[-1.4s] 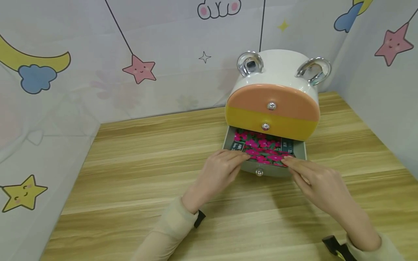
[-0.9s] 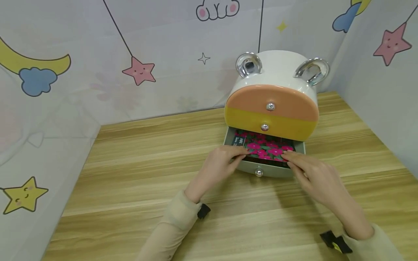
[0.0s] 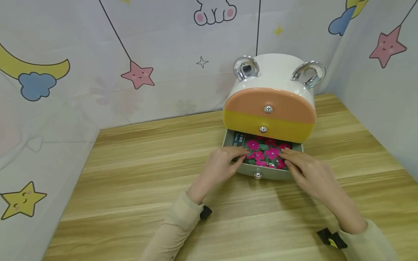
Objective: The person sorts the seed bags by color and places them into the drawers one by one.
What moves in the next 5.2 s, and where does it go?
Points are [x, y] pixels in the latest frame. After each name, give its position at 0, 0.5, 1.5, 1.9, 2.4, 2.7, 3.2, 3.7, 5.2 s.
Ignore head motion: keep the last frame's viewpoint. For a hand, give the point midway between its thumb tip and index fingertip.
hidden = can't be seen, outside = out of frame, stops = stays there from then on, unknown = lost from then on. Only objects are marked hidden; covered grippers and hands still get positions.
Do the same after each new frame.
gray-green drawer: [261, 160] [261, 160] [261, 160] [262, 161] [262, 161] [262, 161] [261, 159] [262, 157] [262, 151]
left hand: [243, 155] [247, 161] [259, 179] [260, 184] [257, 183] [258, 184] [257, 182] [258, 178] [262, 163]
right hand: [279, 158] [285, 157] [311, 131] [309, 114] [304, 104] stops

